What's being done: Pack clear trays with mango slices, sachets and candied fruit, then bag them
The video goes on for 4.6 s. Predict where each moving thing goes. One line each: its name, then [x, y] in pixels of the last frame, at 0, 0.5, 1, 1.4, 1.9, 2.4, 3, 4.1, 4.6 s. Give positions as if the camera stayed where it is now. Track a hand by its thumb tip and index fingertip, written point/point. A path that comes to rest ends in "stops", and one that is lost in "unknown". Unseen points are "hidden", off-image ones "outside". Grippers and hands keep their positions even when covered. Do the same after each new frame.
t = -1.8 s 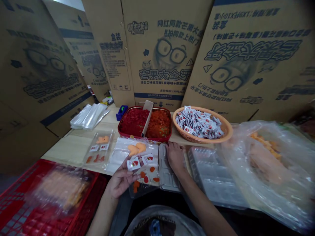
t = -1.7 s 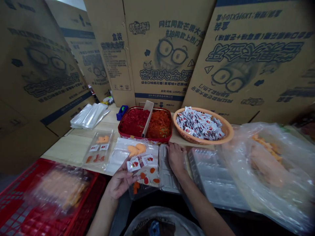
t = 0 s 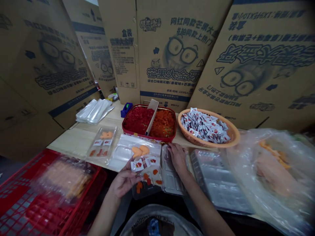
clear compartment tray: [146, 170] [145, 171] [143, 164] [148, 166] stops
clear plastic lid: [173, 172] [173, 172] [173, 172] [173, 172] [171, 170] [170, 155] [175, 169] stops
left hand: [136, 174]/[137, 155] [136, 174]/[137, 156] [133, 155]/[125, 146] [141, 152]/[140, 144] [176, 152]/[173, 153] [176, 149]/[175, 148] [181, 151]/[177, 149] [174, 158]/[173, 146] [176, 155]/[174, 155]
right hand: [170, 147]/[168, 144] [172, 147]/[170, 144] [171, 147]/[171, 144] [172, 147]/[171, 144] [179, 146]/[177, 141] [178, 145]/[178, 138] [183, 146]/[179, 138] [181, 146]/[178, 139] [184, 145]/[182, 137]

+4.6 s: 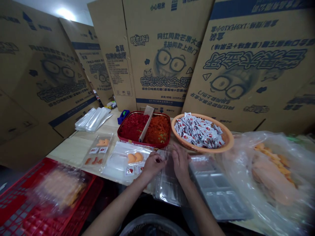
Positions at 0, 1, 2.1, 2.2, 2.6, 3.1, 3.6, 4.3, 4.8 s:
clear compartment tray: [135, 169] [135, 169] [135, 169] [135, 169] [135, 169] [132, 177] [117, 184] [166, 166] [172, 166]
clear plastic lid: [166, 176] [164, 176] [136, 173] [136, 173] [137, 173] [138, 175] [129, 180] [171, 164] [176, 164]
left hand: [166, 161]/[164, 162] [162, 159]/[160, 153] [126, 165]/[120, 159] [126, 164]/[118, 157] [128, 166]/[122, 156] [124, 178]/[117, 171] [116, 181]/[116, 169] [135, 156]/[138, 153] [134, 157]/[138, 152]
right hand: [175, 151]/[173, 143] [176, 157]/[177, 159] [177, 160]/[180, 148] [176, 160]/[176, 150] [151, 168]/[148, 158] [142, 168]/[144, 154] [135, 169]/[137, 162] [179, 157]/[179, 152] [186, 158]/[186, 151]

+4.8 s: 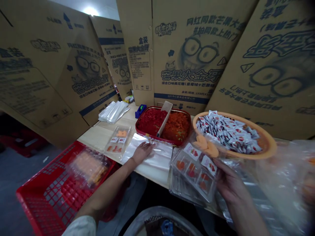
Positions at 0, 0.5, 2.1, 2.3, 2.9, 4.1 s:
clear compartment tray: [198, 165] [208, 169] [205, 167] [207, 165] [201, 127] [167, 149]
clear plastic lid: [198, 164] [207, 167] [204, 165] [206, 164] [198, 125] [166, 146]
clear plastic bag: [152, 159] [152, 159] [148, 160] [147, 165] [142, 176] [154, 183]
left hand: [151, 151]/[155, 146] [150, 149]/[150, 150] [155, 154]/[153, 149] [157, 150]/[153, 153] [157, 159]/[151, 159] [151, 156]/[153, 157]
right hand: [212, 159]/[212, 152] [221, 162]/[220, 154] [218, 161]/[218, 154] [220, 160]/[219, 153] [208, 130]/[209, 123] [178, 140]/[176, 135]

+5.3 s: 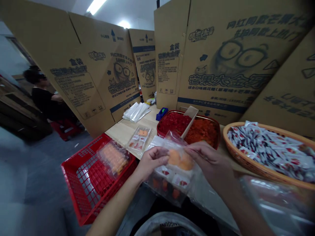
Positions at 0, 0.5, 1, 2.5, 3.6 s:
clear compartment tray: [173, 173] [137, 134] [141, 136] [201, 137] [201, 137]
clear plastic lid: [173, 172] [137, 133] [141, 135] [201, 137] [201, 137]
clear plastic bag: [172, 170] [137, 135] [141, 137] [215, 140] [215, 140]
clear compartment tray: hidden [277, 201] [277, 201] outside [290, 182]
left hand: [168, 159]/[168, 150] [135, 122]/[136, 123] [138, 126]/[135, 125] outside [254, 190]/[241, 170]

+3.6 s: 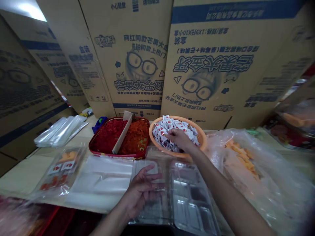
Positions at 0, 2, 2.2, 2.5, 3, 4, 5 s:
clear compartment tray: [152, 184] [185, 191] [193, 193] [213, 198] [215, 203] [169, 203] [107, 199]
pair of white sachets: [170, 136] [168, 172] [173, 173] [189, 178] [190, 182] [164, 179] [133, 184]
orange mango slice: hidden hidden [252, 163] [222, 149] [183, 161] [159, 160] [128, 164]
orange mango slice: hidden hidden hidden hidden hidden [251, 168] [139, 165]
left hand: [156, 185]/[153, 166] [164, 188]/[162, 167] [169, 190]/[165, 168] [185, 196]/[178, 168] [184, 199]/[176, 166] [156, 199]/[152, 166] [119, 207]/[125, 168]
right hand: [165, 138]/[166, 140] [249, 163]/[248, 160] [249, 165]/[248, 164] [227, 154]/[225, 151] [214, 159]/[202, 153] [246, 166]/[247, 168] [134, 159]/[131, 159]

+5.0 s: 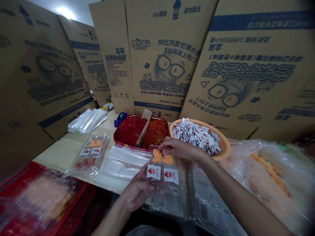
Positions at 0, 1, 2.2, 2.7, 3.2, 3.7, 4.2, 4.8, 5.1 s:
clear compartment tray: [162, 177] [115, 151] [121, 147] [123, 147] [121, 147] stops
pair of white sachets: [162, 174] [114, 149] [120, 145] [121, 145] [121, 145] stops
orange mango slice: [157, 156] [108, 141] [113, 138] [114, 138] [113, 138] stops
orange mango slice: [168, 159] [116, 138] [120, 136] stops
red candied fruit pieces: hidden hidden [122, 153] [124, 152] [120, 155] [117, 157] stops
orange candied fruit pieces: hidden hidden [152, 143] [130, 143] [118, 155] [123, 153] stops
left hand: [153, 191]/[153, 160] [110, 160]/[107, 145] [117, 154]/[114, 142] [119, 151]/[116, 143] unknown

